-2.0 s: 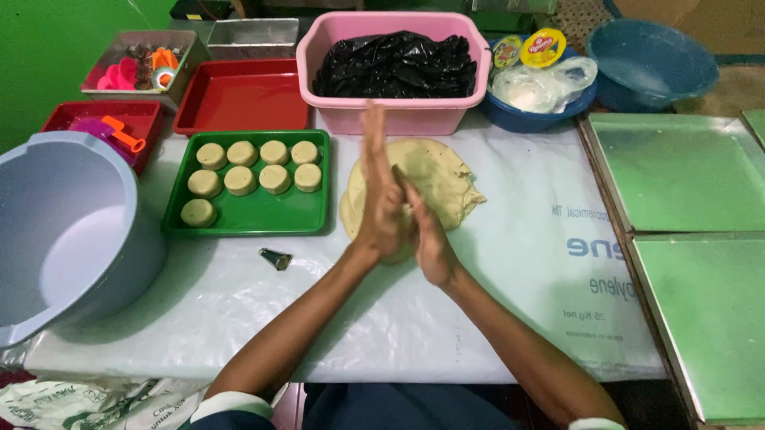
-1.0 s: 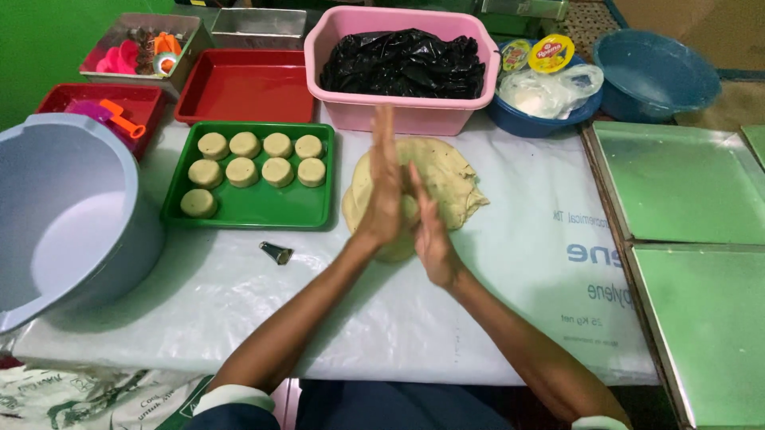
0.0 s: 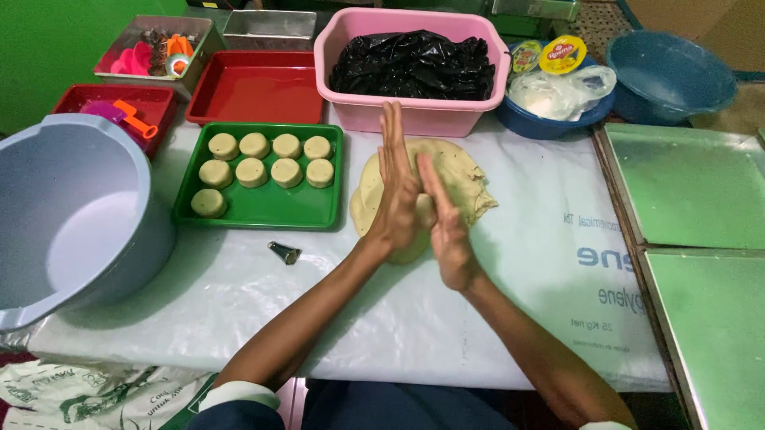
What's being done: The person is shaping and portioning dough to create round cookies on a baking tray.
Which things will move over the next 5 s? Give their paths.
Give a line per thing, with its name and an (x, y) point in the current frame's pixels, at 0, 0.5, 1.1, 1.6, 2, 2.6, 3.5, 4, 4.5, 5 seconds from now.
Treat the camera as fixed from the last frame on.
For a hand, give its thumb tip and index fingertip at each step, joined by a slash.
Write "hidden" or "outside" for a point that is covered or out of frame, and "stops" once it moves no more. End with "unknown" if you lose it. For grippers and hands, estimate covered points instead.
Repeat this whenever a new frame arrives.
round dough cookie: (424, 210) (416, 214) (425, 202) (409, 199) hidden hidden (430, 209) (417, 212) (437, 216) (457, 220)
left hand: (427, 189)/(420, 105) (410, 183)/(404, 113) (379, 152)/(439, 151) (359, 137)/(414, 132) (379, 153)/(397, 117) (397, 171)/(390, 117) (448, 182)/(402, 114) (408, 180)/(392, 106) (431, 228)/(428, 127) (459, 240)/(457, 151)
right hand: (488, 200)/(456, 141) (470, 208)/(449, 143) (458, 151)/(436, 112) (415, 198)/(397, 165) (410, 191)/(410, 153) (421, 190)/(411, 159) (452, 199)/(425, 143) (449, 205)/(417, 162) (458, 187)/(425, 161) (507, 164)/(464, 137)

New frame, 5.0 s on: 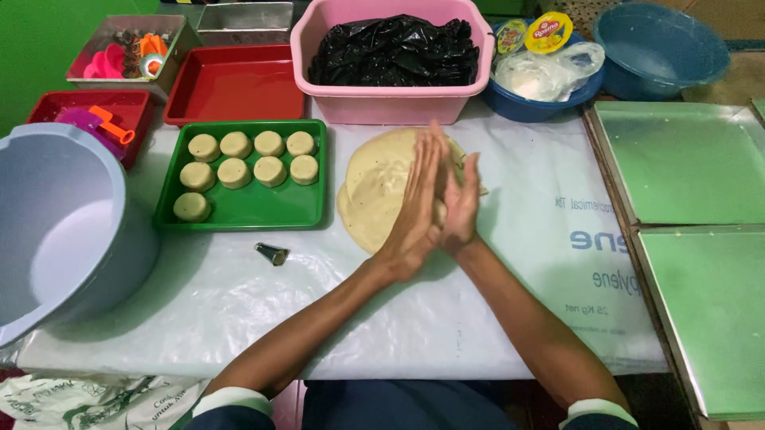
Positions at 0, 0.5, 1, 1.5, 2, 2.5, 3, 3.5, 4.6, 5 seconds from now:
round dough cookie: (440, 213) (428, 212) (406, 210) (437, 205) (396, 177) (405, 180) (403, 168) (408, 167) (419, 169) (416, 170)
left hand: (440, 234)/(436, 141) (409, 197)/(395, 123) (391, 179)/(378, 110) (454, 213)/(437, 155) (407, 167)/(393, 140) (410, 175)/(384, 129) (414, 165)/(385, 123) (418, 176)/(390, 127) (412, 171)/(396, 134) (411, 174)/(398, 138)
right hand: (488, 152)/(446, 126) (476, 160)/(438, 116) (427, 190)/(395, 152) (518, 148)/(477, 103) (387, 200)/(392, 164) (394, 200)/(383, 150) (392, 183)/(395, 143) (389, 174)/(388, 151) (387, 188)/(388, 156) (396, 186)/(398, 162)

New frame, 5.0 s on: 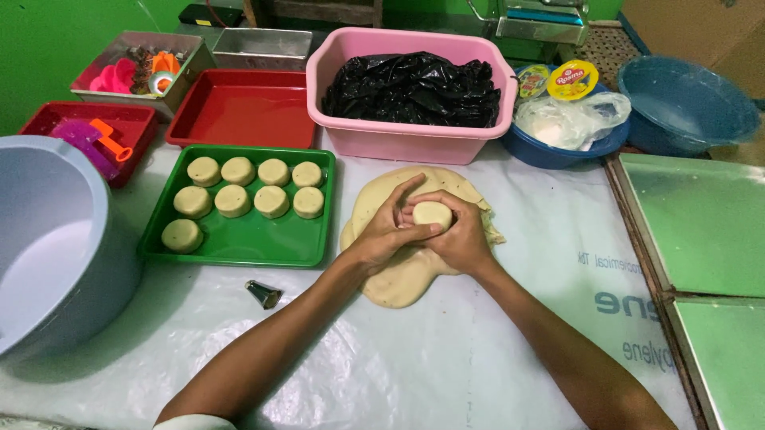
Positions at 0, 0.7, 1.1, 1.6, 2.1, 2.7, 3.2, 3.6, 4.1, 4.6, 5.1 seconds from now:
round dough cookie: (432, 216) (432, 222) (420, 217) (411, 216) (408, 220) (409, 219) (404, 218) (420, 209) (431, 225) stops
left hand: (426, 220)/(414, 181) (435, 239)/(428, 185) (438, 223)/(427, 179) (446, 241)/(432, 185) (442, 233)/(433, 222) (438, 240)/(432, 226) (427, 218)/(427, 206) (431, 213)/(418, 184) (420, 211)/(416, 186) (434, 224)/(424, 179) (436, 233)/(426, 183)
right hand: (410, 232)/(414, 208) (407, 236)/(412, 215) (409, 234)/(406, 202) (419, 216)/(410, 192) (416, 227)/(401, 207) (412, 226)/(400, 206) (399, 242)/(404, 193) (409, 223)/(434, 199) (407, 228)/(424, 212) (404, 236)/(408, 222) (407, 229)/(412, 220)

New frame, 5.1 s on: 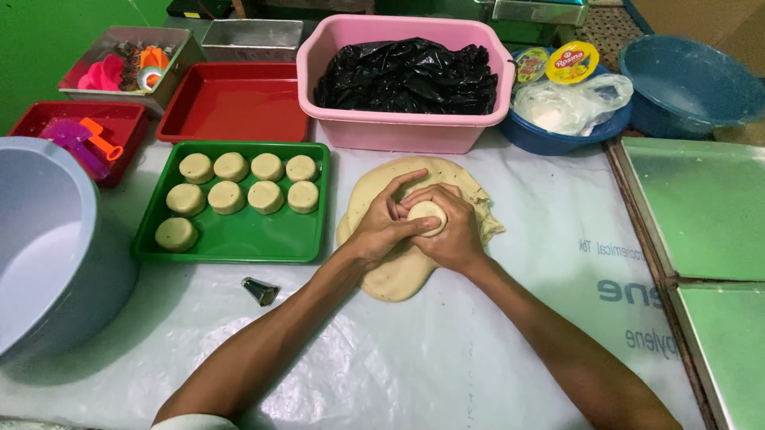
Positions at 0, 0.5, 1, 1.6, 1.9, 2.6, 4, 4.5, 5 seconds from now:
round dough cookie: (427, 219) (425, 219) (423, 219) (430, 215) (430, 217) (417, 201) (428, 216) (428, 219) (430, 211)
left hand: (432, 223)/(421, 172) (444, 238)/(434, 173) (434, 218)/(417, 167) (436, 222)/(412, 163) (440, 241)/(413, 159) (416, 199)/(409, 175) (438, 232)/(424, 168) (425, 208)/(418, 174) (416, 200)/(409, 172)
right hand: (403, 220)/(407, 211) (408, 225)/(408, 213) (405, 232)/(408, 174) (408, 222)/(420, 196) (413, 236)/(408, 207) (408, 215)/(410, 176) (401, 220)/(409, 204) (407, 227)/(414, 208) (396, 225)/(414, 179)

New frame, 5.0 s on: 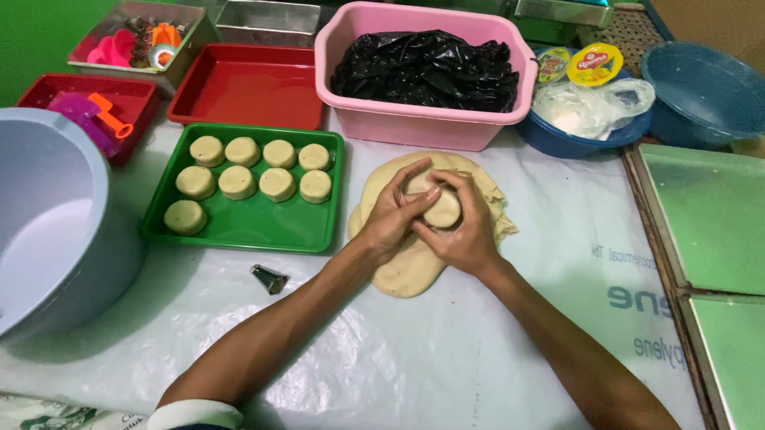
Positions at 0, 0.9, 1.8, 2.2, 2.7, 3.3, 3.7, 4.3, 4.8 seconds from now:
round dough cookie: (441, 208) (416, 149) (237, 216) stops
left hand: (430, 196)/(424, 167) (397, 184)/(421, 184) (441, 206)/(439, 187) (442, 206)/(438, 188) (451, 212)/(454, 191) (468, 224)/(471, 193) (468, 224)/(467, 190) stops
right hand: (410, 219)/(432, 174) (388, 183)/(378, 134) (218, 238)/(207, 203) (242, 211)/(214, 183) (517, 206)/(522, 188) (494, 194)/(510, 213) (491, 185)/(507, 208) stops

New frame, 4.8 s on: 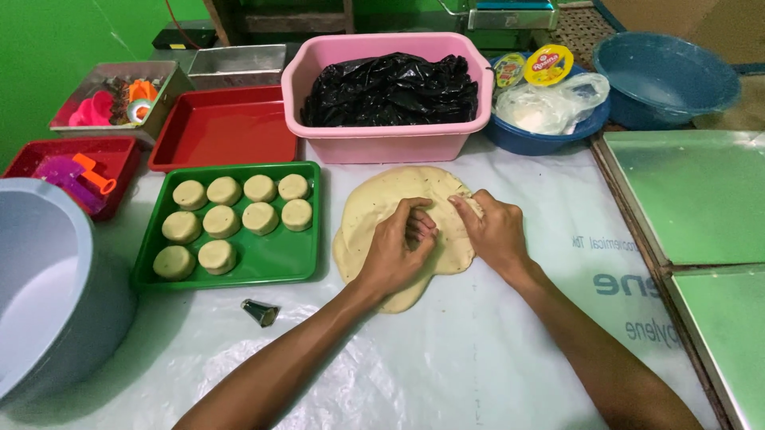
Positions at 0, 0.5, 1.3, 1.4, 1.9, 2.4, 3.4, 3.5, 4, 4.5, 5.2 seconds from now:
rough lump of dough: hidden (486, 203) (433, 216) (413, 217) (402, 213) (413, 222) (409, 219) (410, 220) (408, 220) (402, 222) (403, 215)
small scrap of dough: hidden hidden hidden hidden (468, 200) (475, 202) (475, 204) (475, 203) (472, 203) (495, 191) (416, 229)
left hand: (434, 235)/(429, 204) (432, 233)/(428, 204) (418, 209)/(414, 182) (442, 236)/(425, 184) (435, 215)/(429, 196) (437, 220)/(436, 220) (432, 216)/(432, 214) (433, 218)/(434, 216) (433, 218)/(433, 216) (416, 204)/(425, 197) (420, 205)/(424, 199)
right hand: (453, 200)/(473, 218) (485, 179)/(478, 211) (446, 237)/(439, 191) (425, 252)/(422, 203) (492, 185)/(492, 179) (469, 203)/(468, 188) (468, 229)/(469, 193) (469, 229)/(470, 188) (469, 215)/(464, 196) (487, 200)/(483, 177) (421, 232)/(425, 207)

